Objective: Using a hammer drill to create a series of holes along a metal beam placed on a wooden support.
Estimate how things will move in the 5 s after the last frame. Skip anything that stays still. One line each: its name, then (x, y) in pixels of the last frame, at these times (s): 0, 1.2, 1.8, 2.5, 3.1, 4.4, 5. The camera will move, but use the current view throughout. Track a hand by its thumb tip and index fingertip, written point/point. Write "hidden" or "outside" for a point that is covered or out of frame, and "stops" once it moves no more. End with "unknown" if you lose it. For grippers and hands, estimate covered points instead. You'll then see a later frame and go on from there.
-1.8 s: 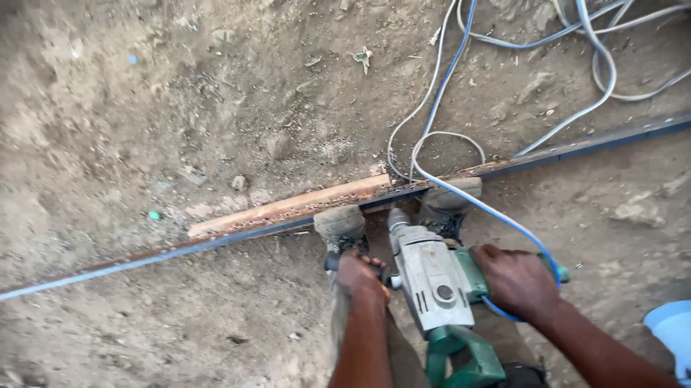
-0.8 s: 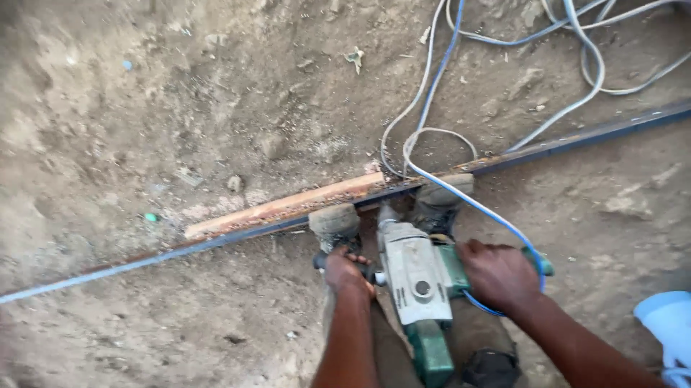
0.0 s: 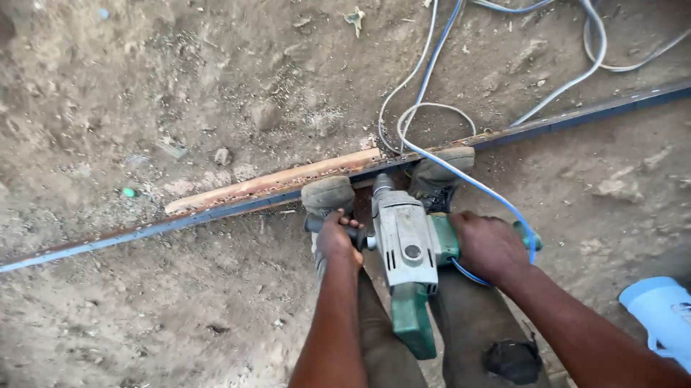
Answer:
grey and green hammer drill: (406, 246) (375, 273) (378, 275) (372, 264) (376, 259) (384, 271) (378, 294)
left hand: (343, 213)/(345, 220) (305, 235)/(306, 241) (303, 235)/(309, 244) (300, 229)/(305, 240) (301, 229)/(306, 239) (306, 237)/(310, 250) (301, 265)/(304, 278)
right hand: (461, 251)/(462, 239) (433, 278)/(418, 254) (425, 266)/(426, 253) (421, 259)/(423, 243) (426, 255)/(426, 236) (439, 278)/(432, 257) (441, 292)/(427, 274)

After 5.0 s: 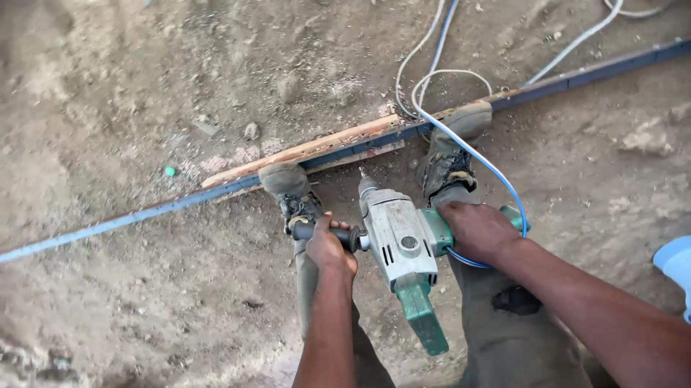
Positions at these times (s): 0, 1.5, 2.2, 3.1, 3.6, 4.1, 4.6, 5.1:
grey and green hammer drill: (399, 239) (352, 230) (351, 219) (331, 205) (354, 225) (329, 230) (330, 231) (324, 228)
left hand: (328, 214)/(332, 225) (287, 197)/(292, 203) (290, 190)/(296, 195) (300, 200)/(303, 206) (301, 203)/(303, 210) (268, 204)/(270, 210) (265, 206)/(265, 212) (261, 207)/(260, 212)
right hand: (459, 236)/(445, 222) (405, 222)/(400, 206) (402, 213)/(399, 204) (390, 178)/(393, 184) (396, 209)/(393, 195) (382, 231)/(379, 218) (380, 227)/(374, 213) (379, 225)/(371, 211)

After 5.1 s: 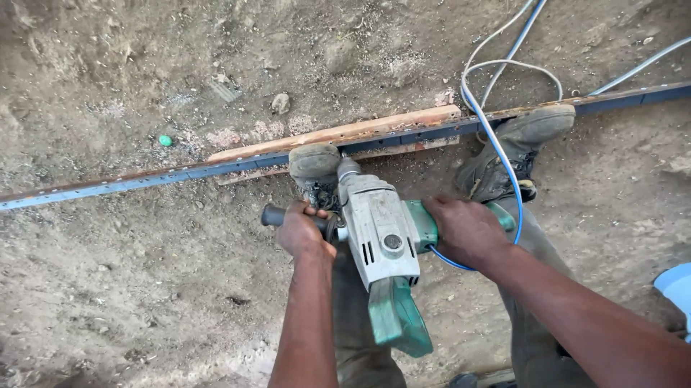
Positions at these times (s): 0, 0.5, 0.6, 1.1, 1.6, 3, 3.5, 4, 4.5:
grey and green hammer drill: (381, 235) (379, 234) (374, 237) (369, 228) (376, 225) (358, 228) (363, 224) (367, 224) (367, 218)
left hand: (305, 204)/(302, 210) (297, 206)/(299, 214) (297, 208)/(299, 215) (289, 203)/(286, 202) (298, 201)/(293, 198) (284, 190)/(291, 198) (284, 189)/(288, 197) (283, 191)/(290, 196) (293, 195)/(304, 199)
right hand: (447, 235)/(435, 218) (442, 232)/(431, 217) (440, 234)/(429, 219) (420, 225)/(420, 212) (427, 224)/(425, 210) (414, 233)/(418, 217) (412, 228)/(418, 211) (414, 223)/(422, 207) (419, 209)/(426, 195)

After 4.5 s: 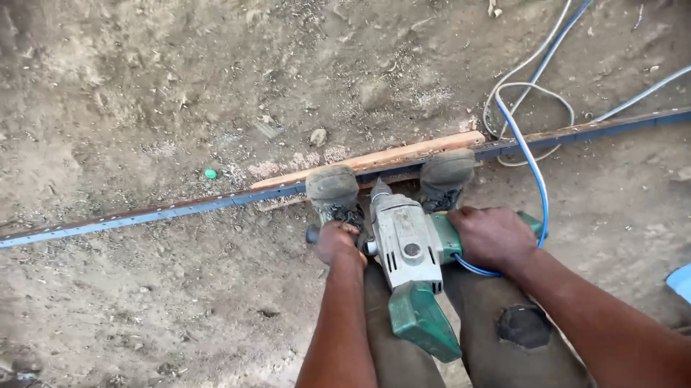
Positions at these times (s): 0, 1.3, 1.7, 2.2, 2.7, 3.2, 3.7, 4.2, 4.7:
grey and green hammer drill: (407, 246) (416, 277) (363, 271) (363, 272) (364, 268) (356, 262) (356, 252) (361, 253) (352, 253)
left hand: (334, 226)/(345, 229) (343, 250)/(351, 259) (296, 237)/(298, 242) (298, 236)/(294, 241) (296, 231)/(299, 237) (293, 234)/(300, 238) (302, 213)/(305, 231) (296, 218)/(307, 226) (309, 220)/(309, 232)
right hand: (456, 237)/(460, 223) (473, 282)/(462, 268) (415, 278)/(408, 262) (413, 281)/(404, 258) (414, 274)/(409, 263) (413, 262)/(411, 248) (413, 252)/(410, 241) (414, 250)/(412, 238) (412, 242)/(408, 234)

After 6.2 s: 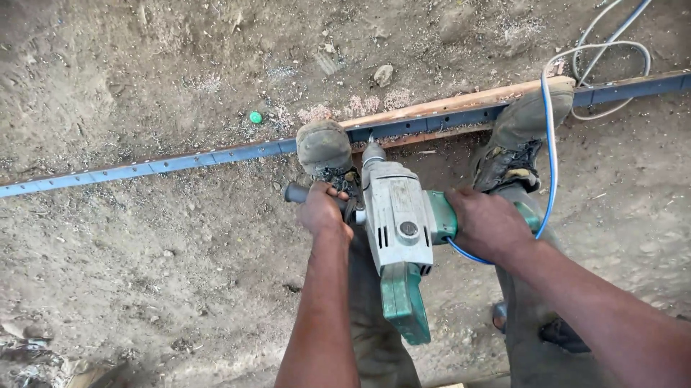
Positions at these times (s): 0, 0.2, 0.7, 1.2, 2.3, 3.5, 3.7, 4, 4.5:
left hand: (324, 184)/(325, 192) (323, 183)/(327, 193) (323, 179)/(330, 186) (321, 179)/(328, 186) (320, 171)/(327, 172) (320, 190)/(333, 193) (324, 187)/(336, 192) (331, 185)/(346, 187) (322, 195)/(331, 196)
right hand: (460, 231)/(455, 215) (460, 232)/(455, 216) (472, 216)/(465, 203) (467, 214)/(461, 204) (447, 229)/(441, 227) (457, 212)/(458, 204) (463, 210)/(464, 202) stops

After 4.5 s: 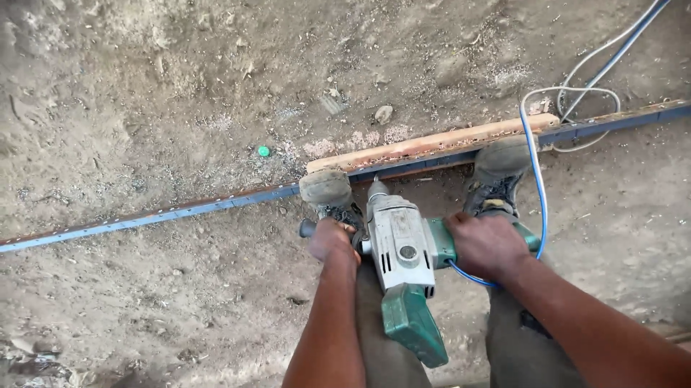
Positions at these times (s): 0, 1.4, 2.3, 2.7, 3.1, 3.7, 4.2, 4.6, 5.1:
grey and green hammer drill: (401, 248) (405, 255) (429, 296) (362, 284) (357, 273) (360, 268) (354, 267) (351, 262) (348, 259)
left hand: (327, 228)/(336, 230) (332, 223)/(341, 226) (359, 260)/(368, 269) (299, 248)/(302, 255) (292, 234)/(295, 243) (291, 230)/(298, 236) (289, 241)/(297, 246) (285, 235)/(297, 240) (289, 231)/(299, 235)
right hand: (455, 249)/(457, 236) (456, 266)/(449, 246) (483, 304)/(469, 280) (414, 297)/(403, 274) (410, 286)/(400, 263) (408, 278)/(401, 260) (411, 263)/(407, 254) (407, 260)/(403, 249) (405, 259)/(403, 249)

